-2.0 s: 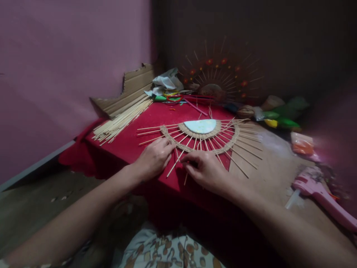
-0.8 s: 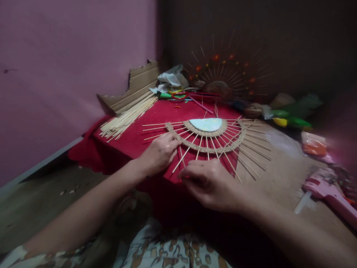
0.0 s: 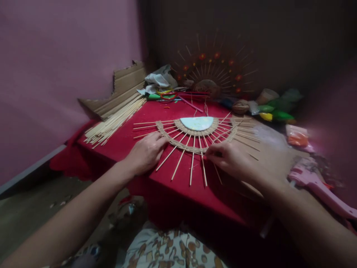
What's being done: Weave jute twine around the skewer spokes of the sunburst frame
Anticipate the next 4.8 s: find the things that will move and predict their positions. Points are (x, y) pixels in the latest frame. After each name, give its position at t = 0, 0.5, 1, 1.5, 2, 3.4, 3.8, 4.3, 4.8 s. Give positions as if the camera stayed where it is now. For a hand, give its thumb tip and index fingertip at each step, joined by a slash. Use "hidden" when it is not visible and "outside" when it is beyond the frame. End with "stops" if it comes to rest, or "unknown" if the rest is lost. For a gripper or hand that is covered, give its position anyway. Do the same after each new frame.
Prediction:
skewer sunburst frame with pale half-disc: (197, 136) (196, 136) (196, 135) (197, 133) (197, 134) (197, 136) (195, 136) (195, 128) (193, 128)
jute twine: (205, 154) (205, 156) (206, 157) (201, 173) (198, 184) (213, 148) (212, 148) (218, 147) (209, 168)
left hand: (165, 144)/(169, 142) (182, 146)/(187, 144) (184, 146)/(188, 151) (185, 144)/(189, 148) (186, 145)/(189, 149) (193, 148)/(195, 147) (201, 152)/(202, 151) (197, 143)/(198, 141) (193, 143)/(194, 142)
right hand: (210, 156)/(206, 159) (211, 158)/(206, 160) (212, 161)/(208, 166) (210, 175)/(205, 182) (206, 191)/(211, 200) (216, 151)/(210, 150) (216, 150)/(210, 149) (223, 148)/(220, 151) (214, 170)/(209, 174)

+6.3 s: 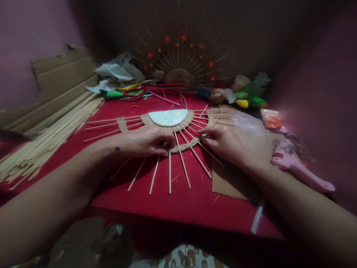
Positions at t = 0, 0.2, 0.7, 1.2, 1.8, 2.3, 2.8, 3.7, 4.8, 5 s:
skewer sunburst frame with pale half-disc: (167, 132) (168, 131) (170, 131) (171, 131) (170, 132) (170, 132) (170, 132) (163, 126) (163, 129) (161, 129)
jute twine: (199, 134) (199, 134) (199, 135) (207, 147) (208, 160) (207, 158) (209, 167) (211, 180) (216, 125) (215, 126)
left hand: (169, 154)/(168, 153) (174, 146)/(172, 146) (185, 146)/(186, 143) (185, 150)/(185, 145) (184, 153)/(182, 148) (189, 154)/(181, 149) (189, 151)/(180, 148) (181, 140)/(172, 141) (188, 138)/(185, 135) (188, 138)/(185, 133)
right hand: (203, 138)/(196, 135) (202, 138)/(196, 134) (202, 138)/(197, 134) (210, 148)/(212, 152) (212, 160)/(213, 163) (213, 158)/(215, 161) (213, 168)/(212, 172) (218, 183)/(211, 188) (217, 125)/(217, 129) (217, 126)/(215, 129)

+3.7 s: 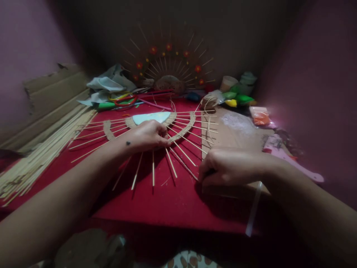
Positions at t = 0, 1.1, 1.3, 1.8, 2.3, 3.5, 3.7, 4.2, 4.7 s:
jute twine: (200, 181) (205, 126) (204, 127) (201, 133) (200, 144) (208, 134) (204, 126) stops
left hand: (171, 144)/(163, 146) (178, 142)/(175, 138) (178, 142)/(176, 136) (173, 146)/(174, 140) (173, 146)/(175, 143) (169, 145)/(170, 140) (171, 150)/(173, 144) (179, 139)/(177, 140) (184, 140)/(182, 138)
right hand: (206, 184)/(200, 189) (206, 126)/(206, 130) (206, 128)/(204, 131) (205, 137)/(202, 142) (203, 144)/(202, 148) (214, 135)/(212, 142) (207, 127)/(205, 131) (201, 128)/(199, 130) (203, 127)/(200, 129)

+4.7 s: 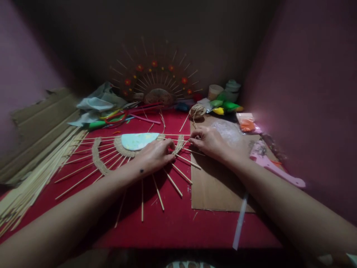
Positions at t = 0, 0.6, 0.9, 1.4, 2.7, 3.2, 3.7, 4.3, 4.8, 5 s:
skewer sunburst frame with pale half-disc: (140, 155) (132, 151) (131, 152) (132, 152) (134, 154) (130, 154) (141, 157) (145, 158) (153, 157) (150, 158)
jute twine: (190, 139) (200, 143) (200, 140) (202, 137) (207, 127) (205, 127) (195, 129) (195, 130) (193, 133) (195, 133)
left hand: (174, 155)/(173, 152) (168, 148)/(166, 142) (169, 149)/(167, 141) (170, 150)/(168, 142) (170, 155)/(169, 148) (169, 151)/(167, 145) (177, 163)/(179, 152) (177, 163)/(179, 156) (197, 143)/(188, 146) (199, 144)/(190, 148)
right hand: (192, 139)/(189, 141) (203, 146)/(204, 146) (201, 140)/(203, 143) (202, 137)/(210, 140) (207, 127)/(212, 127) (203, 129)/(207, 129) (191, 131)/(195, 133) (191, 132)/(191, 133) (193, 133)/(195, 131) (193, 133)/(196, 132)

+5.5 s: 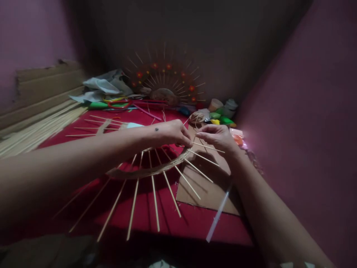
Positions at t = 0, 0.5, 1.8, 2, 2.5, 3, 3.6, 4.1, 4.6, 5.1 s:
skewer sunburst frame with pale half-disc: (142, 147) (142, 149) (128, 137) (128, 138) (129, 139) (130, 141) (127, 140) (124, 136) stops
jute twine: (196, 136) (193, 143) (193, 141) (192, 141) (184, 136) (174, 145) (181, 149) (169, 145) (169, 146) (176, 152)
left hand: (190, 146)/(188, 150) (189, 147)/(191, 148) (179, 125)/(181, 124) (179, 125)/(181, 125) (177, 127)/(180, 126) (179, 129)/(180, 129) (179, 131)/(177, 126) (181, 126)/(178, 119) (177, 128)/(177, 121) (175, 128)/(175, 122)
right hand: (194, 135)/(197, 136) (193, 142)/(196, 145) (193, 144)/(189, 145) (194, 144)/(189, 145) (190, 146)/(183, 142) (181, 152)/(169, 148) (193, 153)/(180, 153) (185, 156)/(167, 150) (181, 156)/(166, 152) (182, 162)/(175, 160)

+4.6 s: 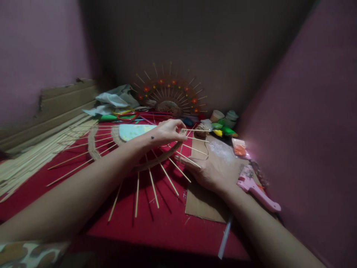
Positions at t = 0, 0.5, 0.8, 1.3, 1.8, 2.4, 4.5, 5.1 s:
skewer sunburst frame with pale half-disc: (138, 148) (137, 148) (141, 152) (141, 156) (141, 156) (139, 157) stops
jute twine: (178, 156) (185, 162) (180, 160) (186, 148) (205, 135) (177, 143) stops
left hand: (186, 139)/(185, 132) (183, 139)/(182, 133) (184, 146)/(183, 140) (179, 159)/(176, 161) (171, 157)/(170, 161) (166, 152)/(165, 157) unknown
right hand: (190, 167)/(176, 162) (192, 172)/(184, 170) (187, 164)/(185, 168) (183, 151)/(187, 154) (207, 132)/(205, 133) (178, 145)/(181, 148) (175, 147)/(178, 147) (174, 148)/(178, 150)

